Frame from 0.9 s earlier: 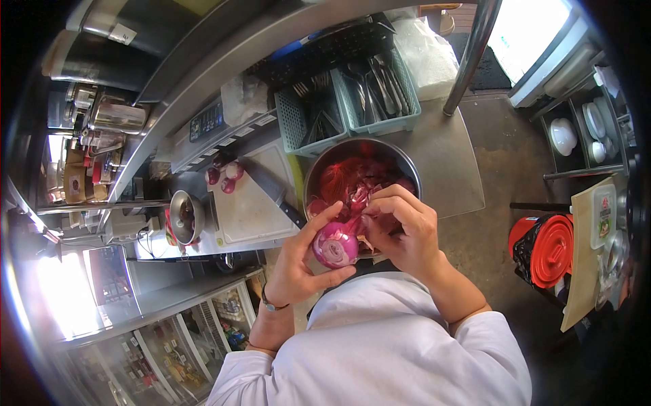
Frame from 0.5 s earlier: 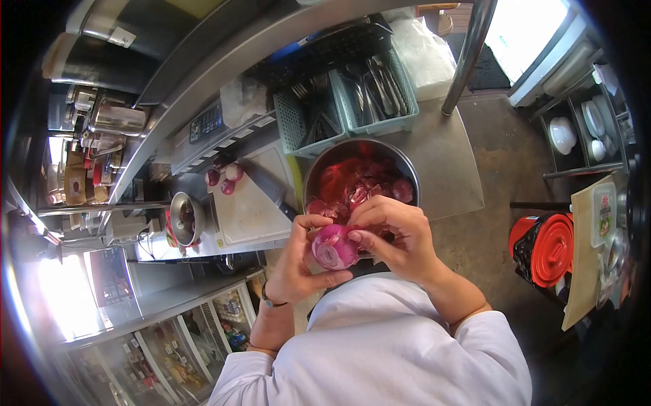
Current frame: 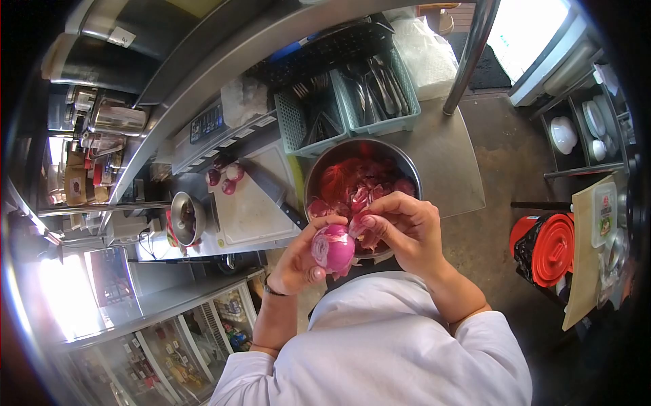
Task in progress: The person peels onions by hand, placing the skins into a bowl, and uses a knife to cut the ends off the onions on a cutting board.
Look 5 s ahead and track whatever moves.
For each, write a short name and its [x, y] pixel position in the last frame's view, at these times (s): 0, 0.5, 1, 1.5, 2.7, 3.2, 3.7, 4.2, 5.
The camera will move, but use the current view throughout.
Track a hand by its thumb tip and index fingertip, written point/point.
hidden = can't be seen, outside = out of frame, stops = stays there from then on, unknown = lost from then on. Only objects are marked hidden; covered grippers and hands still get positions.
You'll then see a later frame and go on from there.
red onion: [333, 248] [319, 259] [327, 242] [327, 246] [332, 249] [331, 258] [316, 222] [316, 216] [320, 216]
thin strip of onion skin: hidden hidden hidden hidden hidden [357, 231] [358, 216] [363, 224] hidden
left hand: [322, 280]/[340, 216] [300, 285]/[336, 227] [346, 264]/[332, 205] [344, 265]/[340, 206] [350, 266]/[336, 205] [350, 280]/[334, 228] [304, 232]/[303, 192] [283, 220]/[302, 188] [291, 205]/[321, 196]
right hand: [368, 221]/[365, 215] [385, 198]/[382, 192] [349, 247]/[344, 219] [350, 246]/[345, 225] [356, 243]/[354, 231] [370, 221]/[369, 221] [378, 229]/[382, 226] [373, 220]/[372, 209] [341, 240]/[345, 220]

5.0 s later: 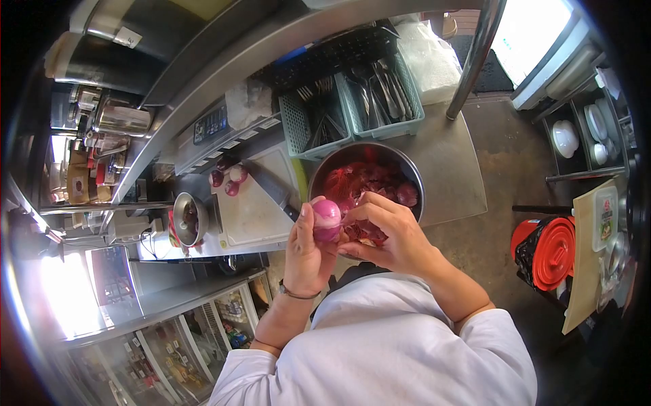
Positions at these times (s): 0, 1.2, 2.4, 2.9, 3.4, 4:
red onion: [324, 219] [328, 208] [337, 225] [338, 225] [335, 224] [334, 221]
left hand: [296, 208]/[326, 199] [304, 206]/[319, 182] [346, 244]/[336, 210] [347, 237]/[336, 211] [342, 234]/[332, 214] [363, 233]/[324, 193]
right hand: [345, 244]/[349, 224] [366, 240]/[378, 235] [357, 233]/[351, 205] [356, 229]/[353, 206] [356, 210]/[352, 197] [360, 225]/[349, 198]

